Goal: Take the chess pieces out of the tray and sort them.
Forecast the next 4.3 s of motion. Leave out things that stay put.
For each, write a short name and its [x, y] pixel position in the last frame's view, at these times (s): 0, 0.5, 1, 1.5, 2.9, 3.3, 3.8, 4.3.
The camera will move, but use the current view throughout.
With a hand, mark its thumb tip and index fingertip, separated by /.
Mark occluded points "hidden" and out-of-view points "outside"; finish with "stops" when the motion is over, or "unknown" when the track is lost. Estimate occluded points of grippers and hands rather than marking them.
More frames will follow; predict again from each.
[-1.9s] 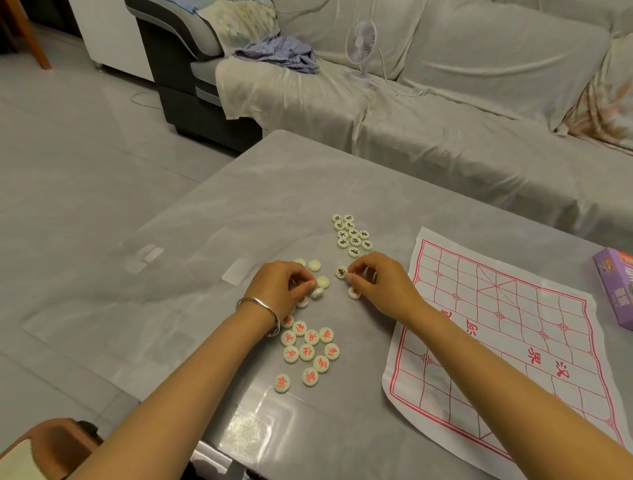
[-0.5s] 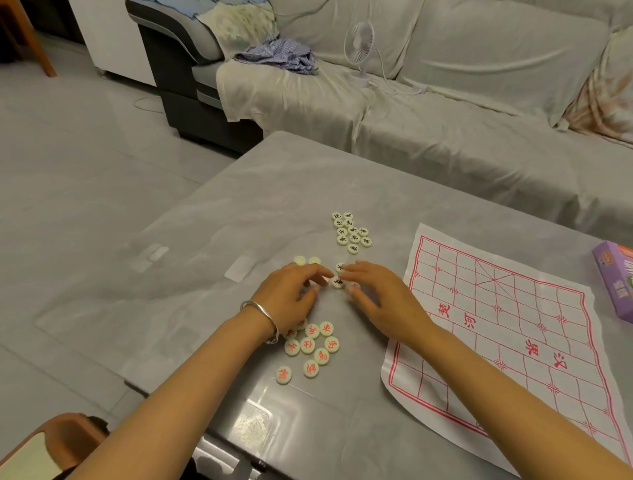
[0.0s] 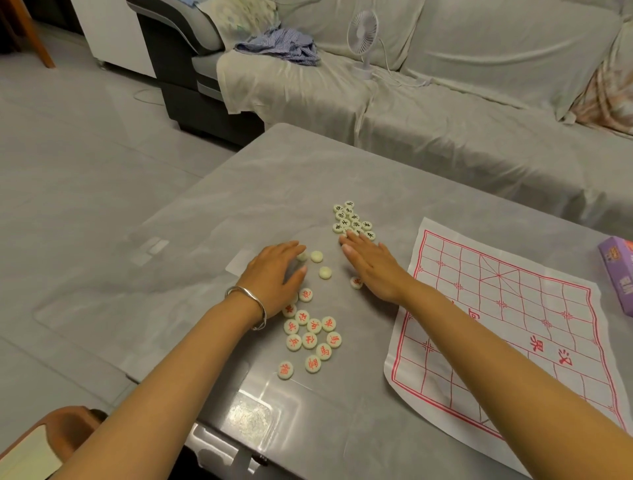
black-marked chess piece: [302, 255] [300, 263] [298, 274] [297, 273] [297, 273] hidden hidden hidden
black-marked chess piece: hidden hidden hidden hidden [266, 264] [272, 261] [300, 242] [330, 227]
left hand: [304, 264]/[305, 241] [303, 265]/[307, 251] [299, 259]/[299, 259] [281, 297]/[280, 286] [267, 256]/[269, 263] [266, 257]/[271, 250] [256, 247]/[270, 232] [287, 253]/[297, 243]
right hand: [347, 250]/[341, 235] [316, 269]/[319, 257] [320, 255]/[322, 246] [320, 252]/[318, 254] [306, 266]/[298, 257] [295, 279]/[286, 263] [298, 270]/[291, 248] [336, 257]/[329, 241]

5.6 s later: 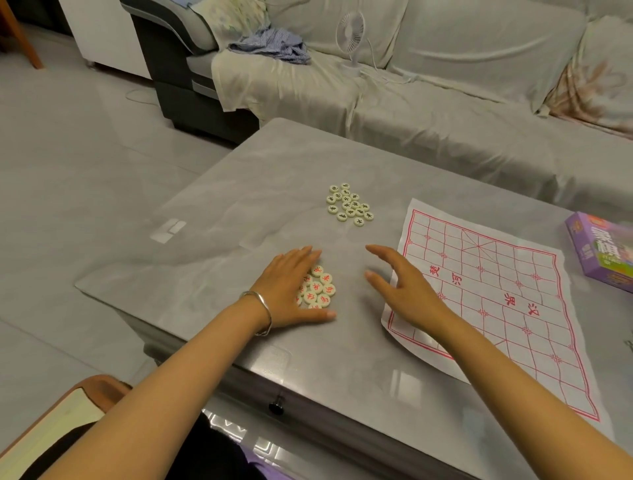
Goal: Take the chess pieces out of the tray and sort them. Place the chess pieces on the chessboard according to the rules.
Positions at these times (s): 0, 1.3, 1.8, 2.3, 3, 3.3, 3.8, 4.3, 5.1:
red-marked chess pieces: [315, 289] [320, 282] [322, 283] [320, 282] [320, 282] [325, 274] stops
pair of red-marked chess pieces: hidden hidden hidden [304, 299] [303, 291] [322, 272] [459, 249] [464, 258] [464, 258]
pair of red-marked chess pieces: hidden hidden hidden hidden [335, 287] [372, 268] [503, 257] [502, 264] [500, 275]
left hand: [334, 317]/[322, 249] [320, 307]/[312, 277] [316, 305]/[311, 288] [317, 307]/[314, 290] [317, 299]/[311, 284] [332, 278]/[326, 265] [473, 253]/[463, 241] [457, 256]/[451, 237] [308, 290]/[311, 268]
right hand: [364, 270]/[365, 243] [336, 303]/[327, 285] [339, 298]/[335, 279] [335, 293]/[330, 275] [328, 290]/[338, 278] [362, 267]/[369, 262] [490, 253]/[499, 253] [494, 256]/[495, 251] [331, 293]/[327, 277]

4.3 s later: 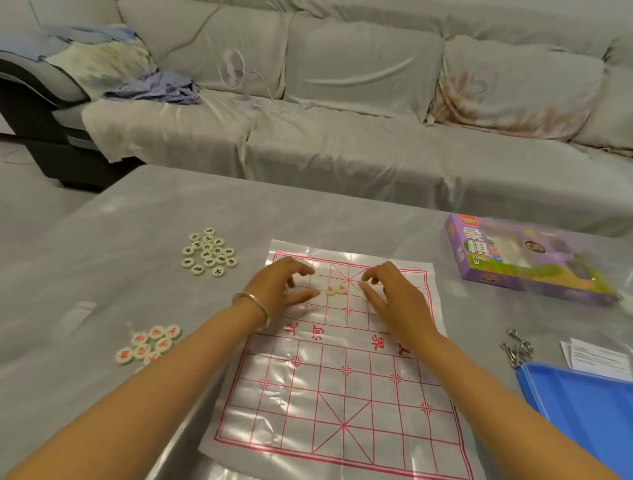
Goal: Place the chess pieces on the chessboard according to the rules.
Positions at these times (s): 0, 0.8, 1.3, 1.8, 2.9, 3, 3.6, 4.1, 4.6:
red-marked chess pieces: [149, 344] [149, 344] [144, 365] hidden [351, 294] stops
left hand: [318, 292]/[314, 271] [128, 382]/[135, 350] [141, 381]/[144, 361] [205, 332]/[205, 310] [186, 322]/[191, 300] [158, 337]/[169, 314] [126, 374]/[135, 342] [157, 340]/[155, 314] [343, 322]/[344, 306]
right hand: [357, 284]/[361, 277] [157, 379]/[155, 357] [146, 372]/[152, 355] [253, 320]/[261, 307] [248, 341]/[250, 316] [202, 367]/[201, 332] [159, 353]/[160, 338] [197, 332]/[197, 320] [367, 307]/[366, 302]

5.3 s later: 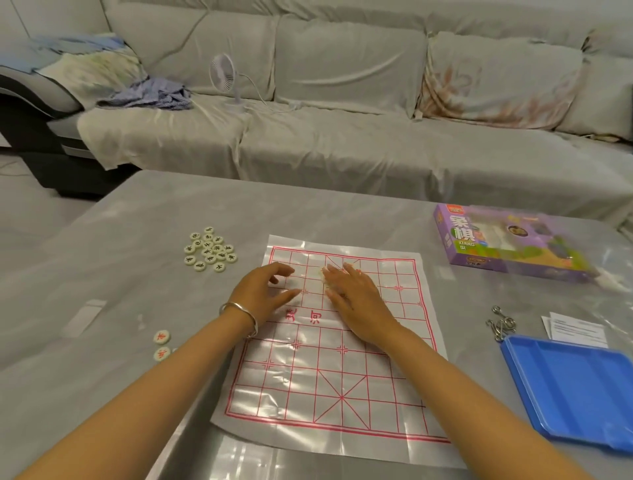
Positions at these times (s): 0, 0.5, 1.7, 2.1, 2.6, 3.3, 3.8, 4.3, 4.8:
black-marked chess pieces: [209, 250] [209, 250] [209, 250] [209, 250] [209, 250] [209, 250] [208, 246] [226, 261] [207, 269]
left hand: [298, 290]/[294, 270] [172, 341]/[183, 319] [156, 383]/[161, 365] [166, 379]/[170, 362] [300, 292]/[300, 279] [319, 299]/[301, 264] [240, 262]/[226, 235] [231, 234]/[232, 222] [224, 273]/[243, 255]
right hand: [328, 288]/[325, 266] [237, 332]/[234, 302] [205, 359]/[200, 350] [205, 354]/[202, 344] [345, 301]/[345, 292] [354, 312]/[347, 279] [279, 279]/[278, 254] [231, 228]/[237, 215] [247, 263]/[247, 244]

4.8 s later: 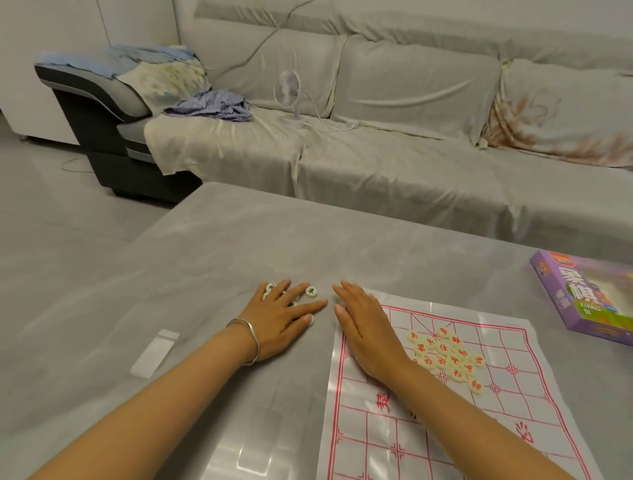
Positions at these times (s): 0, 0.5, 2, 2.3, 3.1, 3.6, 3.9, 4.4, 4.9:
black-marked chess pieces: [289, 307] [255, 403] outside outside outside stops
pair of black-marked chess pieces: hidden hidden hidden outside outside [416, 466] outside outside outside
pair of black-marked chess pieces: hidden hidden hidden [304, 460] [316, 455] [470, 472] outside outside outside
left hand: [313, 316]/[326, 293] [284, 421]/[303, 364] outside/[274, 451] outside/[269, 465] outside/[267, 470] [431, 479]/[427, 439] outside/[440, 455] outside/[243, 421] outside/[232, 473]
right hand: [337, 306]/[333, 281] [313, 324]/[314, 297] outside/[276, 437] [287, 475]/[282, 437] [306, 467]/[303, 437] outside/[462, 448] outside/[479, 477] outside/[304, 442] outside/[262, 456]

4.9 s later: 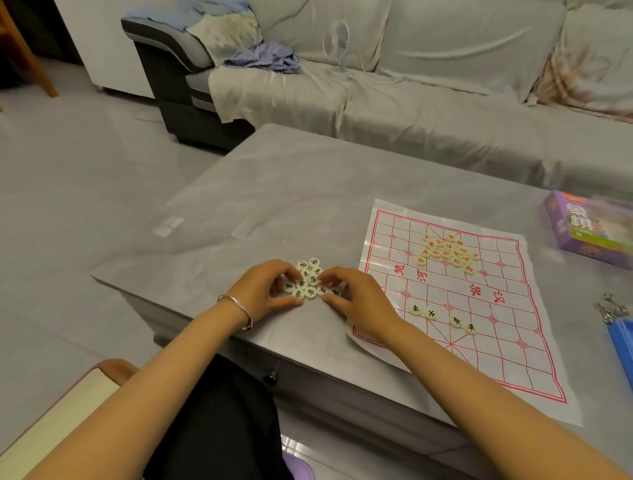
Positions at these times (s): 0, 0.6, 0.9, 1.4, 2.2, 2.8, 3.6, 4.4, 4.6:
black-marked chess pieces: [308, 279] [308, 279] [308, 279] [308, 279] [308, 279] [313, 276] [446, 328] stops
left hand: [302, 302]/[300, 283] [307, 303]/[308, 289] [311, 306]/[310, 291] [436, 337]/[433, 319] [313, 292]/[310, 261] [313, 288]/[316, 271] [367, 295]/[371, 280] [411, 272]/[413, 268] [345, 259]/[342, 241]
right hand: [322, 294]/[318, 279] [342, 291]/[338, 276] [382, 303]/[381, 289] [453, 335]/[453, 320] [327, 300]/[328, 262] [317, 296]/[317, 270] [388, 292]/[389, 272] [465, 293]/[457, 282] [407, 285]/[400, 266]

